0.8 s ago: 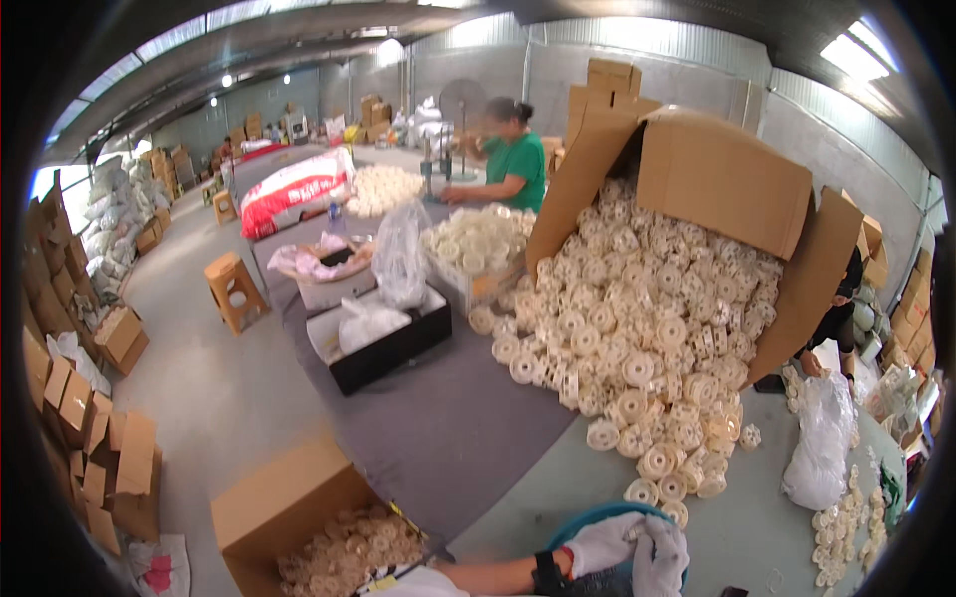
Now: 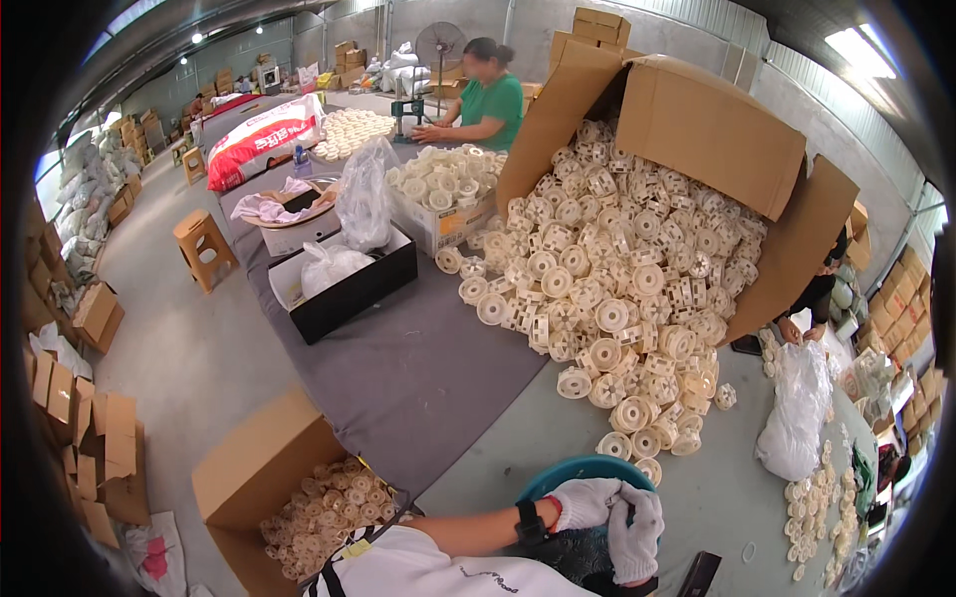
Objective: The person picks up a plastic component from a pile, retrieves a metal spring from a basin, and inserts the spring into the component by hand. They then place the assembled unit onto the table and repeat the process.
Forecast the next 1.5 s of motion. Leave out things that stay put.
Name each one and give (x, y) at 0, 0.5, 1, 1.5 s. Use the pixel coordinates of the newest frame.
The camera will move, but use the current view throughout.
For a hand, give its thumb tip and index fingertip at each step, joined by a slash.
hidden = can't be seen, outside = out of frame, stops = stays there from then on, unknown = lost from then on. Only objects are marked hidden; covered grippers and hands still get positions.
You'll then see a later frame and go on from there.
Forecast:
cream plastic wheel component: (629, 510) (646, 478) (608, 523) (595, 511)
left hand: (614, 502)/(623, 496) (633, 492)/(634, 484) (603, 518)/(613, 506) (605, 513)/(610, 499)
right hand: (622, 501)/(625, 489) (638, 488)/(641, 474) (610, 523)/(618, 511) (616, 519)/(613, 513)

